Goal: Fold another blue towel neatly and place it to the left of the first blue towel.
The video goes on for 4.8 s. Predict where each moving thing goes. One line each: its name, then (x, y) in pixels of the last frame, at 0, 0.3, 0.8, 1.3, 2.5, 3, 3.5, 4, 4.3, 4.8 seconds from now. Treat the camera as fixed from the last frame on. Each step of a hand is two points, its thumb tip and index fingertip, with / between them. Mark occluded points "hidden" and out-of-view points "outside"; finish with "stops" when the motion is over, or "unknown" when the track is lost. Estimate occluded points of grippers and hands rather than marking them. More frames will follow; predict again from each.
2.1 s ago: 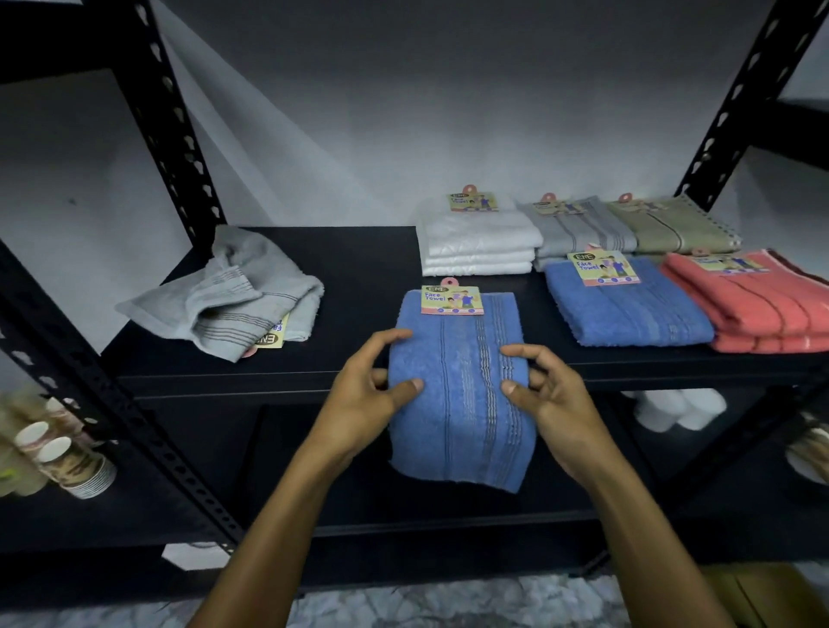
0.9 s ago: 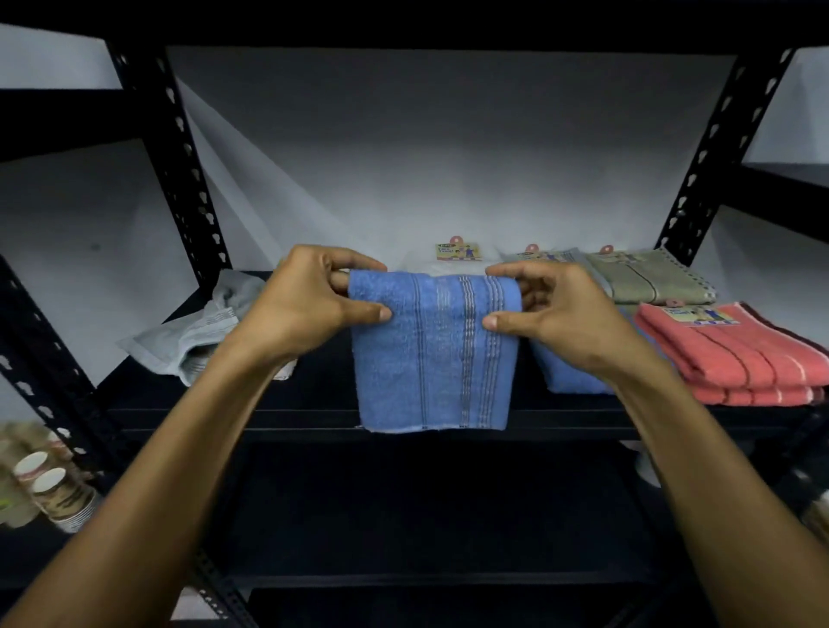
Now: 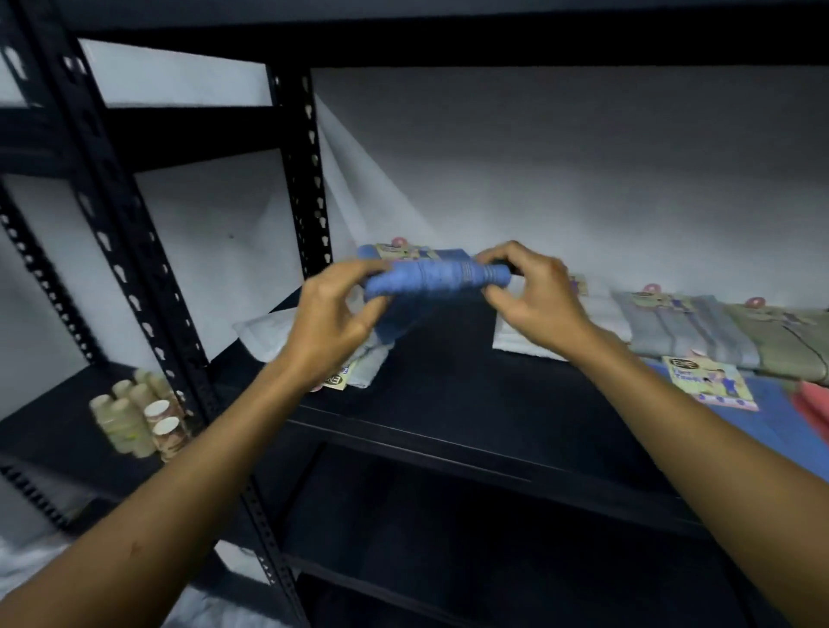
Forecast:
blue striped face towel: (430, 277) (445, 377) (454, 376) (444, 370) (464, 406) (492, 479) (493, 533) (602, 536) (794, 467) outside
left hand: (383, 294)/(388, 272) (400, 422)/(396, 402) (394, 343)/(384, 318) (386, 342)/(375, 316) (419, 392)/(400, 417) (432, 443)/(425, 429) (435, 430)/(418, 399) (534, 483)/(516, 394) (669, 424)/(631, 337) (720, 418)/(682, 363)
right hand: (490, 288)/(480, 271) (521, 414)/(498, 396) (470, 354)/(475, 340) (473, 337)/(479, 338) (498, 403)/(496, 380) (525, 468)/(525, 437) (531, 518)/(524, 446) (621, 493)/(626, 410) (776, 430)/(789, 347) (798, 435)/(787, 403)

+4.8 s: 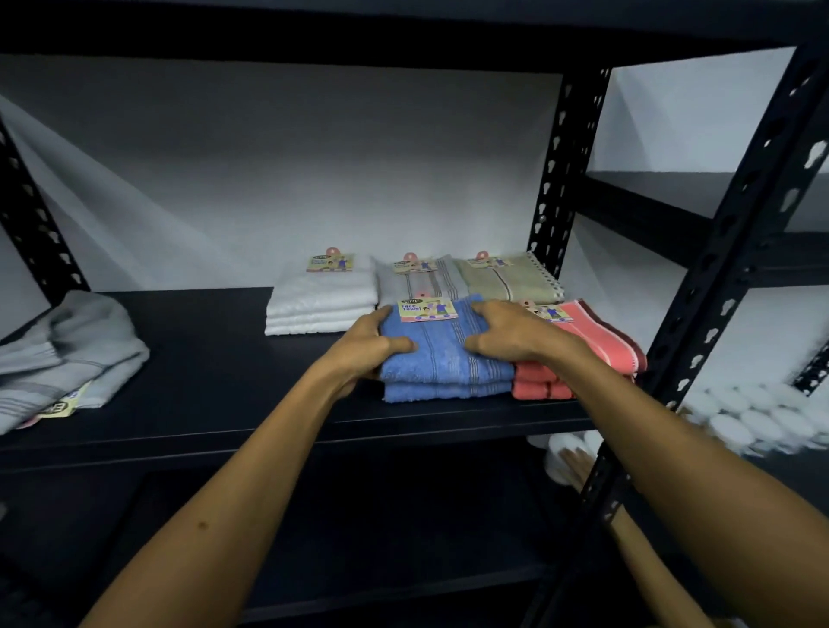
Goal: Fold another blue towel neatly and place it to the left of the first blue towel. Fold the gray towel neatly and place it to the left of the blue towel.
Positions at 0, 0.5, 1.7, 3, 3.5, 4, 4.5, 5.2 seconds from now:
blue striped face towel: (440, 342) (432, 341) (178, 330) stops
light gray striped face towel: (62, 356) (62, 356) (59, 358) (162, 365) (98, 377) (77, 416) (63, 356) (181, 293)
left hand: (419, 345)/(404, 310) (368, 341)/(359, 324) outside (108, 450)/(126, 411) outside outside outside (53, 367)/(86, 365)
right hand: (465, 343)/(468, 323) (417, 338)/(415, 310) (89, 368)/(83, 347) (187, 363)/(179, 362) (27, 409)/(26, 396) outside outside (199, 198)/(193, 182)

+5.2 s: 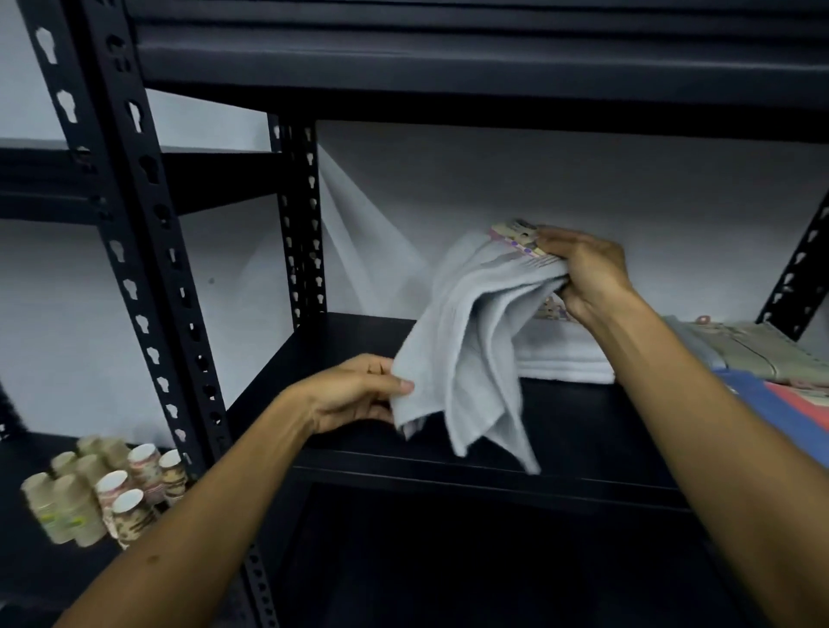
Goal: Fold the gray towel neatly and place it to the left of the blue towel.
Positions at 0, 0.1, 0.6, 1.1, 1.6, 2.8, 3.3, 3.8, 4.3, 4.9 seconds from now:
light gray striped face towel: (473, 330) (462, 336) (456, 393) (451, 334) (468, 294) (497, 306) (495, 310) (455, 328) (470, 299) (491, 326)
left hand: (418, 388)/(427, 389) (401, 367)/(412, 361) (375, 355)/(362, 343) (466, 285)/(458, 306) (424, 255)/(426, 265) (427, 360)/(428, 360) (442, 233)/(445, 237) (445, 236)/(445, 229) (458, 273)/(441, 257) (396, 345)/(398, 317)
right hand: (535, 251)/(536, 237) (548, 272)/(548, 260) (551, 374)/(555, 362) (494, 213)/(492, 224) (490, 205)/(491, 209) (539, 196)/(538, 191) (502, 202)/(495, 197) (475, 147)/(468, 196) (496, 228)/(481, 211) (604, 267)/(594, 241)

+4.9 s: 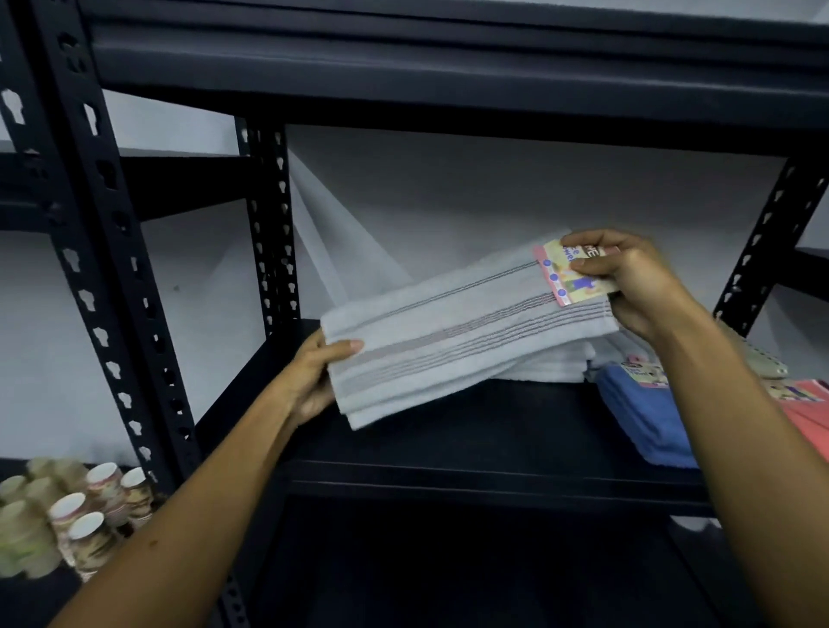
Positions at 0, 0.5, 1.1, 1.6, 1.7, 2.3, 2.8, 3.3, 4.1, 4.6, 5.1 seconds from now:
light gray striped face towel: (466, 330) (459, 413) (451, 412) (452, 412) (453, 412) (454, 413) (456, 414) (446, 415) (394, 405) (401, 390) (396, 387)
left hand: (373, 352)/(374, 324) (364, 387)/(365, 373) (360, 410)/(377, 398) (352, 431)/(360, 436) (354, 430)/(360, 435) (342, 422)/(355, 418) (323, 432)/(341, 442) (402, 398)/(411, 392) (339, 413)/(347, 409) (345, 442)/(355, 410) (339, 420)/(341, 417)
right hand: (572, 272)/(562, 246) (563, 399)/(565, 379) (517, 426)/(510, 427) (550, 438)/(542, 428) (560, 439)/(550, 431) (568, 455)/(553, 438) (598, 454)/(562, 444) (477, 422)/(480, 410) (393, 362)/(402, 361) (403, 361)/(406, 340) (439, 445)/(430, 435)

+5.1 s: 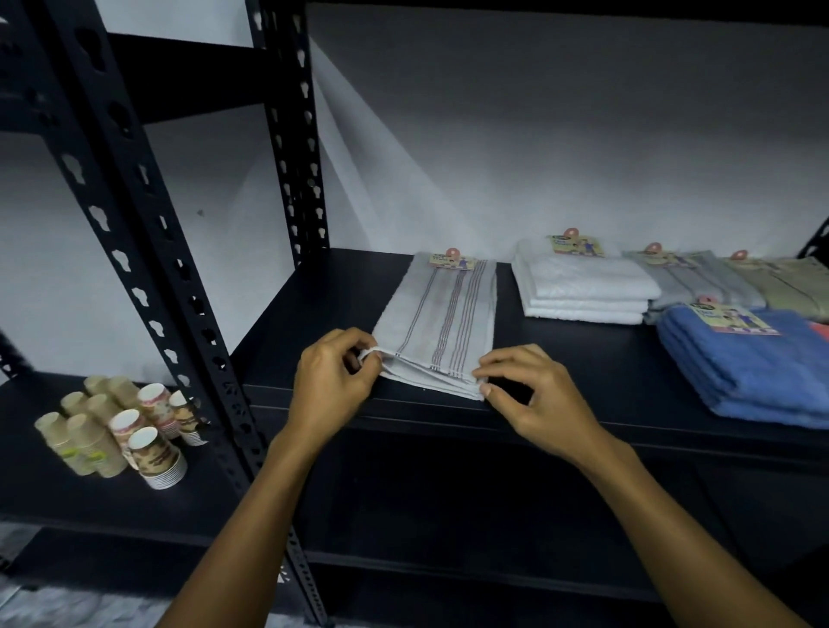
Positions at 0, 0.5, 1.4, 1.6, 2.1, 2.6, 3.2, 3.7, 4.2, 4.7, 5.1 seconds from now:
light gray striped face towel: (438, 324) (437, 323) (440, 337) (440, 338) (439, 359) (428, 403) (432, 417) (441, 403) (484, 350) (508, 312) (511, 288)
left hand: (376, 356)/(378, 353) (370, 366)/(376, 352) (392, 400)/(402, 374) (398, 417)/(397, 383) (401, 432)/(403, 409) (389, 495)/(398, 419) (375, 415)/(386, 398) (393, 392)/(394, 350) (433, 278)/(434, 244) (463, 249)/(465, 219) (455, 230)/(457, 230)
right hand: (482, 385)/(473, 374) (481, 363)/(477, 367) (517, 403)/(495, 390) (490, 421)/(485, 388) (510, 435)/(495, 418) (492, 442)/(486, 413) (482, 447)/(471, 399) (493, 405)/(494, 352) (559, 306)/(558, 271) (563, 281)/(581, 268) (563, 221)/(554, 212)

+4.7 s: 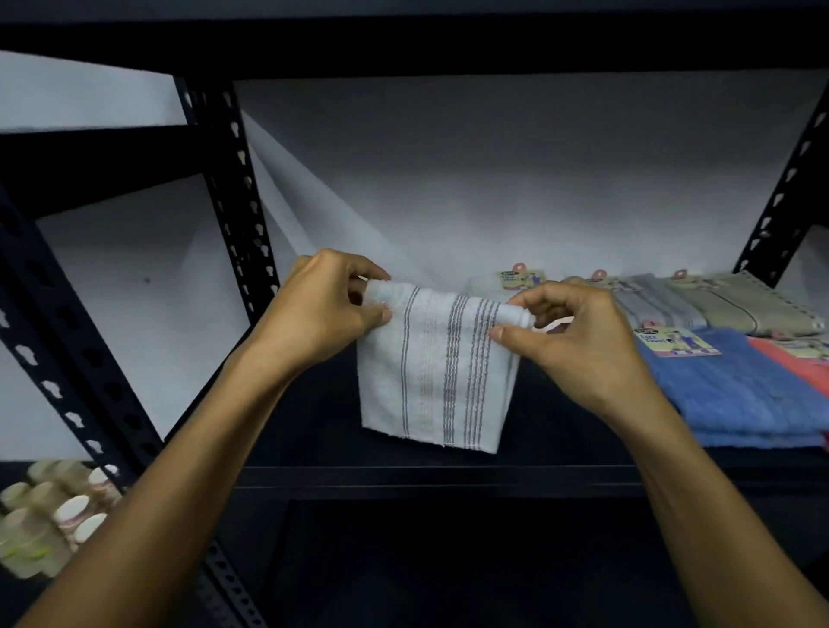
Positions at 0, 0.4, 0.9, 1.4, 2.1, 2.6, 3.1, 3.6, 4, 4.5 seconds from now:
light gray striped face towel: (440, 366) (447, 338) (409, 327) (414, 382) (409, 374) (409, 381) (416, 377) (409, 379) stops
left hand: (390, 306)/(390, 276) (385, 286)/(388, 285) (364, 353)/(364, 337) (361, 359)/(351, 380) (359, 339)/(354, 353) (400, 380)/(380, 349) (385, 381)/(372, 368) (388, 398)/(371, 381) (374, 398)/(363, 383) (377, 376)/(352, 383)
right hand: (490, 330)/(504, 317) (489, 268)/(480, 259) (468, 355)/(456, 333) (447, 341)/(451, 353) (440, 320)/(447, 329) (415, 368)/(424, 335) (492, 390)/(484, 392) (472, 395)/(474, 401) (481, 397)/(481, 409) (434, 371)/(456, 376)

